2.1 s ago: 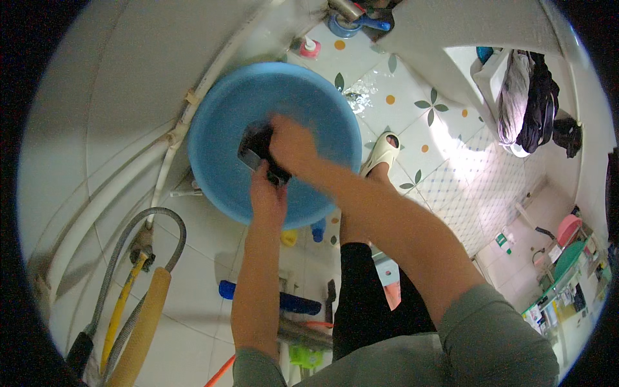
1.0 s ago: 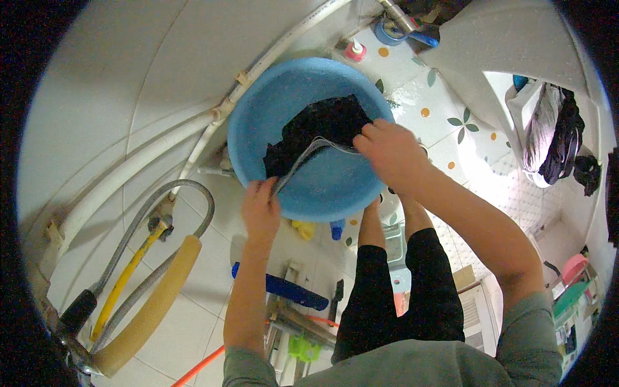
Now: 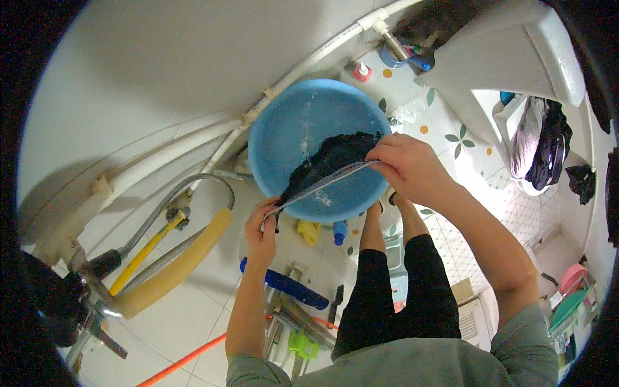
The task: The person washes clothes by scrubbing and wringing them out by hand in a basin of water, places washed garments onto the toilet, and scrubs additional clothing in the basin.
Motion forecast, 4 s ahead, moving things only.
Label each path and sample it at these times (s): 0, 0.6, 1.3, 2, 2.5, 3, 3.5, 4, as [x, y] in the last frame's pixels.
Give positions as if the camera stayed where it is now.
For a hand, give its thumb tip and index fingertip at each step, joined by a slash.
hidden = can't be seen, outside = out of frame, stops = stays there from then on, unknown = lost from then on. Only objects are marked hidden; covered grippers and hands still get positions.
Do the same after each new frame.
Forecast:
black underwear with grey waistband: [329, 163] [339, 162] [320, 197] [328, 226] [321, 160] [330, 158] [329, 205] [333, 189]
left hand: [275, 209]/[279, 201] [320, 187]/[326, 180] [302, 211]/[298, 201] [336, 238]/[328, 212] [319, 220]/[315, 205] [325, 214]/[338, 206] [307, 170]/[332, 164] [314, 178]/[327, 164]
right hand: [375, 157]/[373, 154] [329, 213]/[323, 193] [335, 199]/[330, 187] [334, 229]/[309, 185] [319, 165]/[328, 146] [320, 145]/[324, 144] [321, 239]/[325, 227] [329, 202]/[344, 192]

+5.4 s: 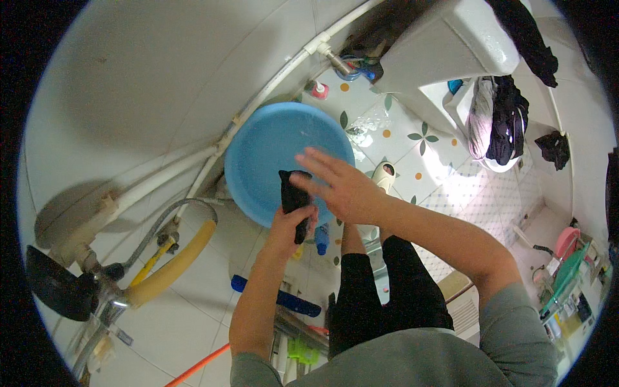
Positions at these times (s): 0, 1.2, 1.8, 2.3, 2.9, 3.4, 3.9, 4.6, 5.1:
black underwear with grey waistband: [294, 198] [285, 199] [283, 243] [291, 247] [257, 216] [267, 212] [270, 222] [245, 214] [245, 220]
left hand: [312, 205]/[311, 202] [296, 210]/[291, 201] [311, 252]/[292, 223] [277, 239]/[265, 223] [276, 227]/[273, 193] [290, 226]/[299, 202] [282, 229]/[287, 208] [271, 230]/[272, 209] [260, 229]/[264, 216]
right hand: [319, 196]/[292, 180] [303, 201]/[283, 179] [305, 224]/[299, 209] [299, 270]/[307, 271] [297, 232]/[288, 122] [505, 284]/[471, 193] unknown

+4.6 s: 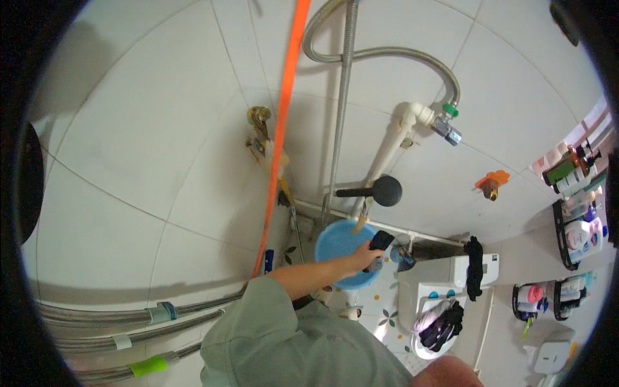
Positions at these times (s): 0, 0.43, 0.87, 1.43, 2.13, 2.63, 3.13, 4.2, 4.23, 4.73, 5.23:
black underwear with grey waistband: [379, 245] [375, 245] [372, 243] [370, 243] [370, 246] [371, 246] [372, 246] [367, 255] [371, 257] [409, 277] [447, 293]
left hand: [384, 254]/[382, 253] [378, 251]/[377, 251] [378, 250]/[376, 250] [376, 248]/[374, 246] [376, 250]/[374, 250] [375, 251]/[375, 253] [376, 252]/[376, 252] [377, 261]/[380, 259] [380, 263]/[384, 262] [420, 280]/[424, 277] [451, 292]/[453, 287]
right hand: outside outside outside outside outside outside outside [445, 286]/[448, 277] [434, 285]/[440, 276] [427, 293]/[426, 286] [472, 304]/[471, 293]

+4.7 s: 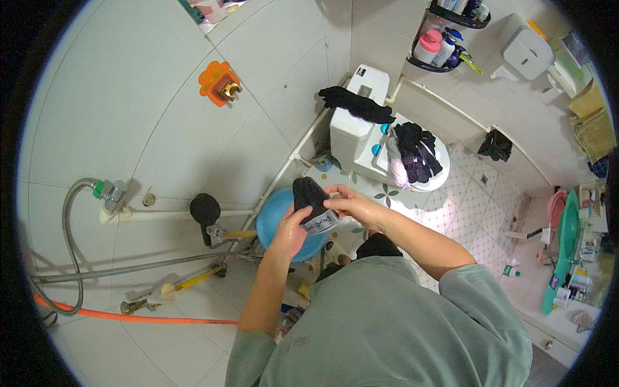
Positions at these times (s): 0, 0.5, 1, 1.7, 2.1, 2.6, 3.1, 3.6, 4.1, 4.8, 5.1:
black underwear with grey waistband: [311, 202] [352, 162] [346, 69] [342, 93] [342, 93] [342, 93] [342, 93] [342, 93] [342, 93] hidden hidden
black socks with white markings: hidden hidden hidden hidden hidden hidden [414, 168] [417, 168] [421, 168] [317, 246] [299, 237]
left hand: [308, 204]/[311, 193] [343, 168]/[344, 157] [327, 152]/[325, 148] [332, 231]/[327, 230] [315, 253]/[313, 251] [304, 255]/[300, 253] [344, 266]/[341, 264] [356, 254]/[353, 252] [357, 248]/[355, 246] [307, 240]/[304, 239] [295, 234]/[288, 237]
right hand: [326, 202]/[324, 193] [375, 145]/[362, 138] [355, 69]/[350, 56] [384, 146]/[376, 133] [422, 213]/[425, 208] [422, 211]/[427, 200] [423, 166]/[430, 154] [403, 166]/[412, 160] [427, 167]/[424, 159] [321, 247]/[324, 244] [308, 225]/[305, 217]

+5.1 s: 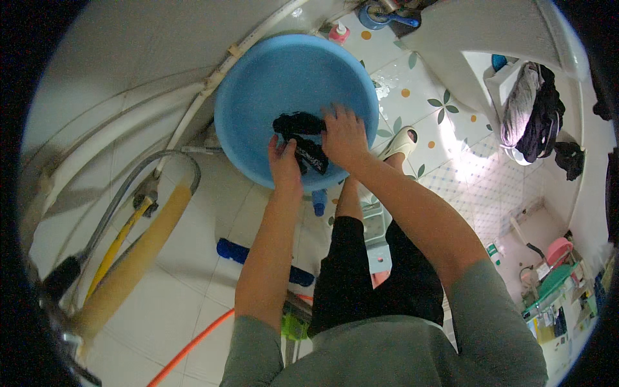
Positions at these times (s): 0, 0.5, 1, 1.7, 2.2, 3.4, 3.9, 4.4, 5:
black socks with white markings: [302, 140] [286, 126] [279, 125] [292, 122] [308, 121] [271, 136] [290, 127] [285, 133] [278, 121]
left hand: [295, 134]/[279, 129] [260, 124]/[288, 115] [260, 123]/[290, 109] [291, 127]/[309, 123] [281, 113]/[307, 105] [268, 127]/[293, 114] [263, 117]/[287, 114] [266, 118]/[279, 108] [264, 127]/[278, 111]
right hand: [327, 121]/[327, 103] [285, 146]/[292, 140] [278, 133]/[284, 126] [295, 117]/[307, 118] [292, 125]/[298, 124] [274, 127]/[285, 127] [271, 146]/[277, 146] [287, 126]/[294, 125] [271, 135]/[276, 137]

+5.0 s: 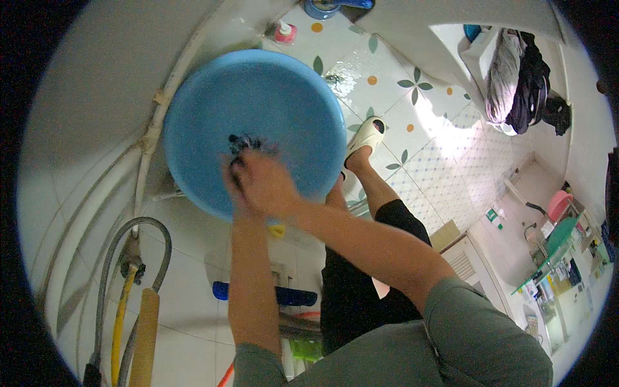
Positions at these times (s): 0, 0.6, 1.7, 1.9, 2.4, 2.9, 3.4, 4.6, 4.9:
black socks with white markings: [242, 151] [237, 159] [253, 149] [262, 153] [257, 155] [261, 146] [258, 162] [264, 144] [268, 160]
left hand: [230, 159]/[240, 139] [217, 153]/[238, 130] [229, 160]/[249, 143] [245, 145]/[271, 136] [234, 139]/[261, 129] [259, 157]/[235, 142] [237, 152]/[249, 131] [250, 159]/[220, 148] [249, 170]/[255, 159]
right hand: [235, 172]/[242, 172] [242, 175]/[244, 160] [258, 161]/[259, 142] [251, 162]/[252, 149] [262, 156]/[268, 145] [278, 127]/[281, 111] [256, 161]/[265, 159] [278, 133]/[275, 117] [269, 143]/[270, 132]

